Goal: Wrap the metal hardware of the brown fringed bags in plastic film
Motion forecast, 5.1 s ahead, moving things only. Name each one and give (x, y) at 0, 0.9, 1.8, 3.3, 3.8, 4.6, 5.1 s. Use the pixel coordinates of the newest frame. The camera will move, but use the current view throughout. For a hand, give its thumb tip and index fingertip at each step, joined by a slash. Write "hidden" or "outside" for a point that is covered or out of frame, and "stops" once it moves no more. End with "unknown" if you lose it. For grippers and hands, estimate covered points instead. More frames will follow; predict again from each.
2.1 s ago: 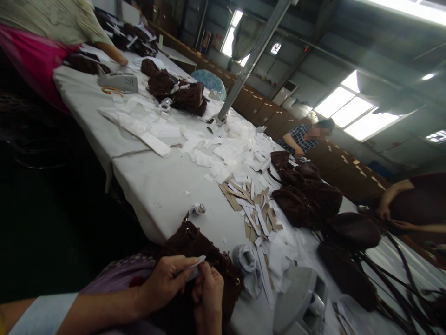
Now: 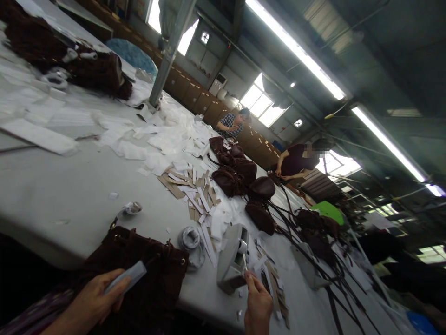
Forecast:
left hand: (133, 276)/(122, 296) (134, 273)/(125, 291) (129, 273)/(129, 287) (120, 286)/(110, 306) (120, 287)/(111, 304) (127, 282)/(120, 291) (126, 288)/(120, 294)
right hand: (249, 270)/(246, 273) (166, 289)/(162, 296) (141, 269)/(138, 290) unknown

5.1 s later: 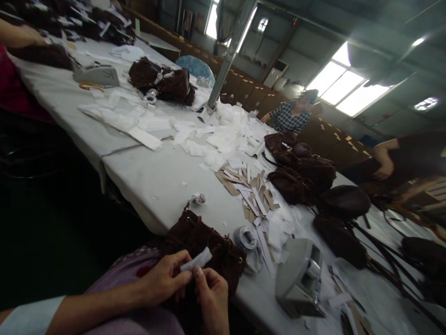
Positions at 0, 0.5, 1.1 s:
left hand: (197, 268)/(191, 271) (196, 262)/(189, 273) (195, 256)/(190, 266)
right hand: (196, 265)/(192, 283) (194, 268)/(197, 294) (194, 272)/(188, 273)

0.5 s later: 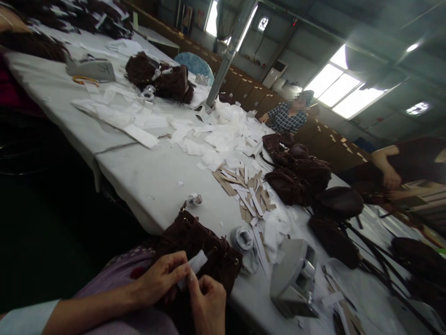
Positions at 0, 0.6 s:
right hand: (190, 270)/(192, 296) (190, 274)/(183, 275)

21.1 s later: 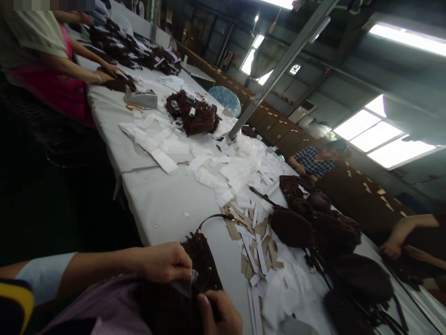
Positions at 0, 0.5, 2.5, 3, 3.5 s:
brown fringed bag: (185, 290) (186, 297) (185, 240) (184, 259) (183, 280)
left hand: (190, 279)/(176, 280) (195, 262)/(178, 264) (184, 280)/(177, 284) unknown
right hand: (202, 296)/(201, 300) (204, 322)/(208, 307) unknown

